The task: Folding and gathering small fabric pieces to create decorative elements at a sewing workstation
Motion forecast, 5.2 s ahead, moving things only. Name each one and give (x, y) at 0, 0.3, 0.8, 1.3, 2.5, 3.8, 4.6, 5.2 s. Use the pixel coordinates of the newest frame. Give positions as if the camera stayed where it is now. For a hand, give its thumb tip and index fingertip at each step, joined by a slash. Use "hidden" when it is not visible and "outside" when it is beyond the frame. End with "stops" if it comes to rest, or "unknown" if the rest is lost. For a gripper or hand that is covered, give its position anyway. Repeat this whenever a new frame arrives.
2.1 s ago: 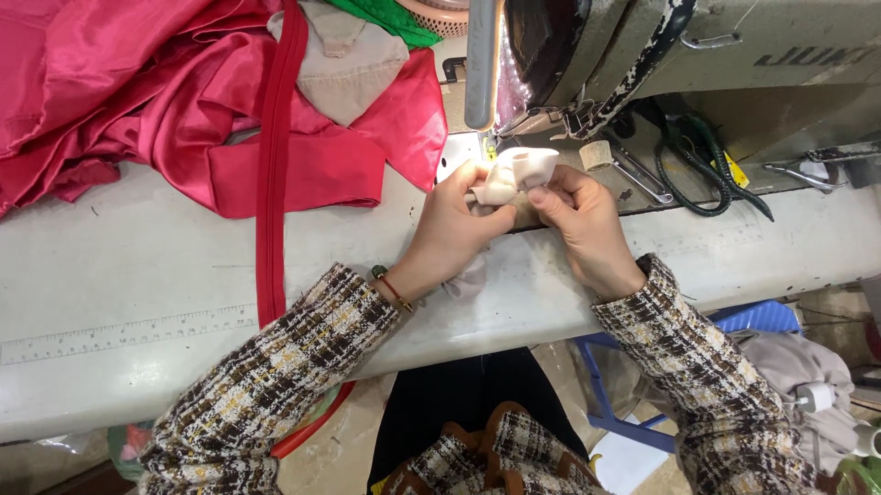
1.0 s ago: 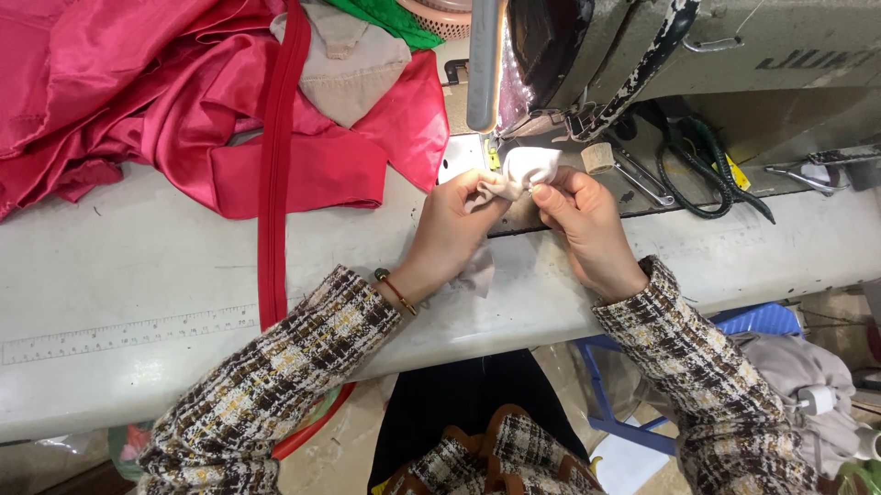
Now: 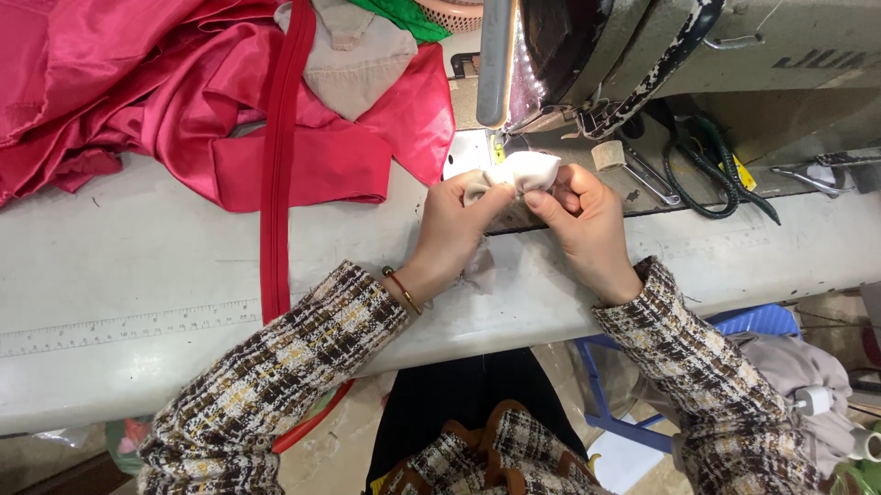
beige gathered fabric strip: (512, 176) (514, 178) (520, 187) (525, 192) (449, 245) (470, 270) stops
hand sewing needle with thread: hidden hidden hidden hidden (564, 243) (505, 245) (506, 235) (511, 249)
left hand: (504, 191)/(491, 209) (507, 186)/(481, 214) (523, 200)/(521, 191) (526, 206)/(521, 190) (467, 219)/(460, 227) (488, 246)/(476, 257) (497, 233)/(493, 245) (500, 226)/(494, 233)
right hand: (520, 192)/(530, 188) (524, 198)/(539, 192) (522, 197)/(550, 196) (533, 193)/(551, 192) (569, 253)/(571, 243) (515, 249)/(509, 246) (517, 247)/(512, 232) (518, 257)/(518, 250)

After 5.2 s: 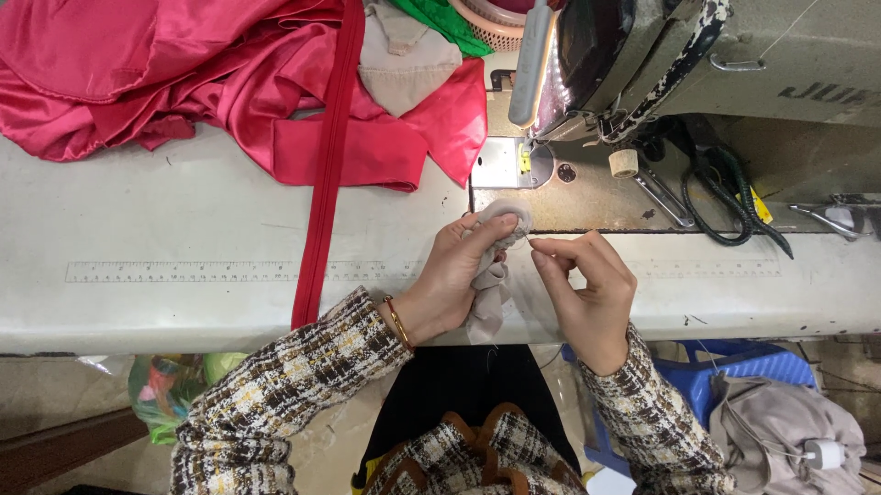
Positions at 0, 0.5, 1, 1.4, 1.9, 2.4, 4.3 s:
beige gathered fabric strip: (493, 261) (496, 265) (503, 268) (510, 271) (515, 270) (512, 267) (502, 265)
hand sewing needle with thread: (529, 241) (529, 243) (539, 247) (545, 253) (547, 254) (543, 250) hidden
left hand: (521, 218)/(515, 227) (522, 224)/(515, 231) (533, 228)/(532, 236) (539, 236)/(537, 240) (543, 236)/(539, 240) (537, 231)/(536, 235) (534, 228)/(531, 239)
right hand: (534, 249)/(535, 242) (539, 249)/(535, 242) (543, 249)/(550, 244) (550, 249)/(552, 247) (554, 256)/(555, 251) (555, 254)/(552, 245) outside

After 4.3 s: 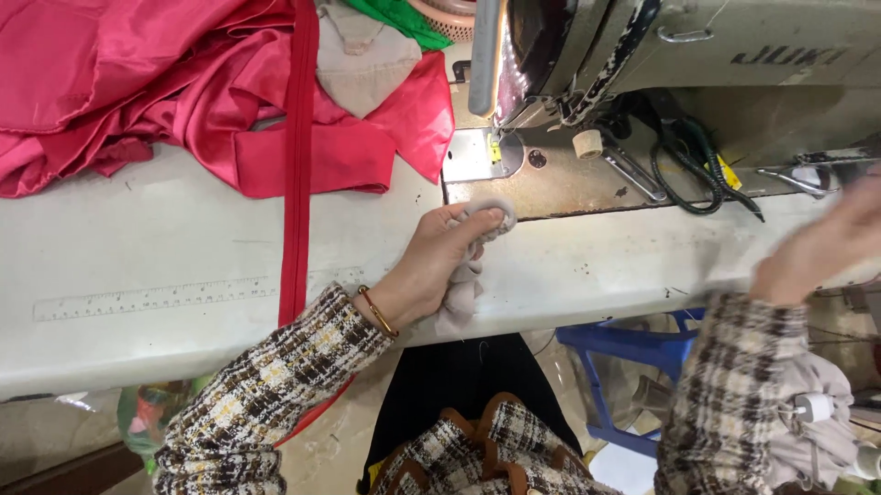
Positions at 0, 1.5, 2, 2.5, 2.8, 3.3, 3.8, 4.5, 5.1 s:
beige gathered fabric strip: (472, 254) (487, 259) (485, 263) (490, 267) (497, 279) (501, 278) (505, 277) (520, 276) (506, 260)
hand sewing needle with thread: hidden (544, 229) (537, 230) (535, 240) (544, 254) (553, 252) (556, 250) (563, 246) (537, 219)
left hand: (499, 214)/(499, 225) (518, 219)/(509, 237) (521, 221)/(511, 238) (526, 227)/(516, 245) (540, 244)/(528, 262) (540, 240)/(542, 258) (545, 232)/(542, 252) (561, 233)/(547, 258) (533, 212)/(527, 232)
right hand: (879, 188)/outside (559, 235)/(551, 228) (549, 229)/(544, 227) (548, 238)/(543, 236) (543, 252)/(545, 249) (557, 245)/(558, 243) (564, 233)/(565, 236) (562, 244)/(563, 245) (525, 228)/(526, 234)

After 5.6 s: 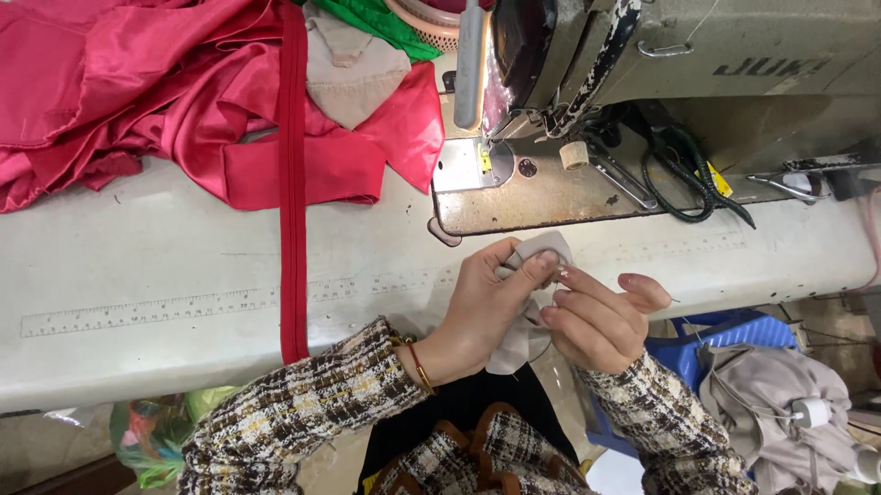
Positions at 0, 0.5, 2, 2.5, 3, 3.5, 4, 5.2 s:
beige gathered fabric strip: (531, 292) (524, 281) (446, 229) (468, 226) (466, 220) (468, 227) (476, 231) (487, 224)
hand sewing needle with thread: (673, 300) hidden hidden hidden hidden hidden (506, 213) hidden
left hand: (558, 248)/(549, 270) (553, 242)/(545, 257) (450, 192)/(455, 201) (476, 194)/(476, 206) (475, 193)/(477, 205) (478, 194)/(480, 207) (499, 209)/(496, 207) (506, 227)/(507, 222)
right hand: (548, 317)/(540, 318) (543, 268)/(539, 269) (790, 204)/(809, 191) (501, 241)/(499, 225) (580, 282)/(578, 288) (542, 241)/(540, 246) (506, 217)/(505, 212) (513, 220)/(517, 214)

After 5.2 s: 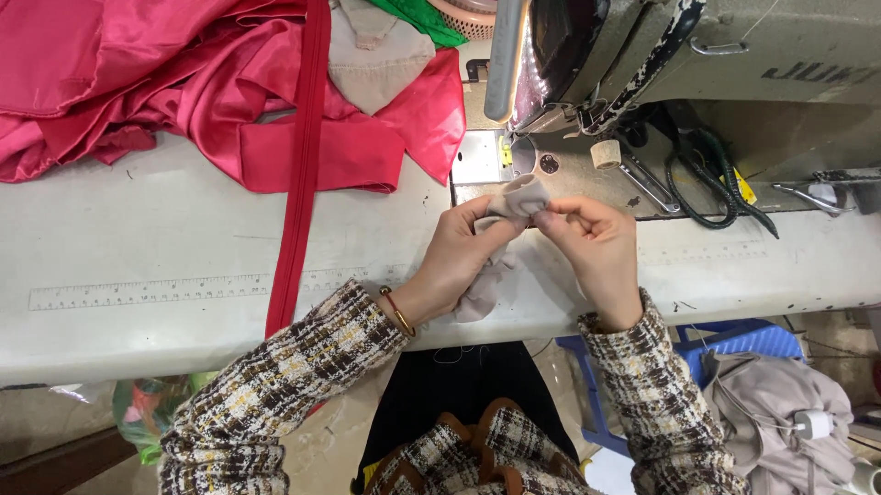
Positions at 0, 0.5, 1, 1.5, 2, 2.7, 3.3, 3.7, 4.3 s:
beige gathered fabric strip: (509, 220) (525, 209) (533, 217) (540, 206) (537, 204) (535, 197) (533, 197) (527, 201) (527, 211)
left hand: (530, 225)/(530, 219) (525, 222)/(526, 208) (530, 227)/(530, 206) (527, 220)/(524, 214) (539, 224)/(530, 208) (526, 211)/(525, 204) (522, 208)/(509, 232) (523, 211)/(518, 214) (533, 225)/(516, 216)
right hand: (535, 217)/(540, 212) (524, 223)/(529, 203) (531, 213)/(537, 209) (540, 227)/(566, 239) (541, 218)/(547, 217) (548, 207)/(545, 199) (540, 211)/(552, 211) (533, 212)/(548, 211) (540, 219)/(546, 221)

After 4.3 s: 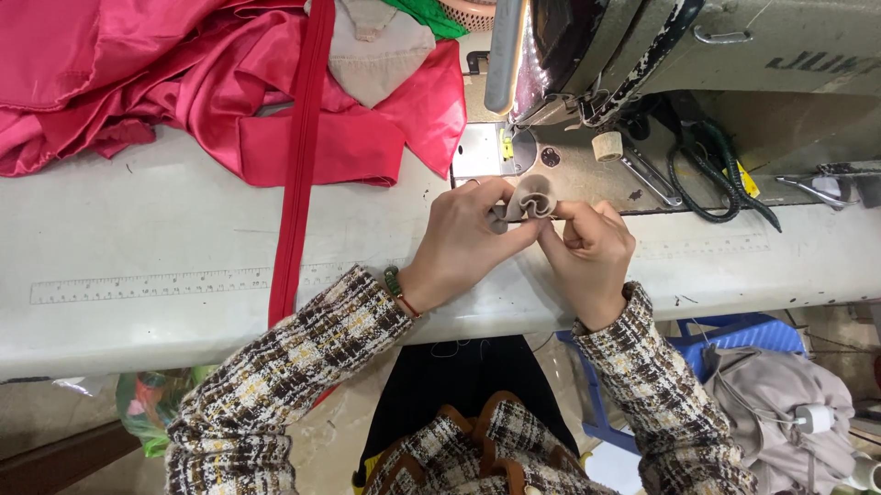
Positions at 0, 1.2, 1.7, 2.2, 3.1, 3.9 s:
beige gathered fabric strip: (527, 203) (418, 205) (336, 225) (402, 274) (494, 283) (493, 283)
left hand: (533, 218)/(517, 208) (407, 162)/(415, 175) (316, 183)/(328, 189) (394, 230)/(402, 239) (515, 253)/(519, 251) (509, 241)/(517, 246)
right hand: (540, 212)/(546, 214) (817, 244)/(804, 251) unknown

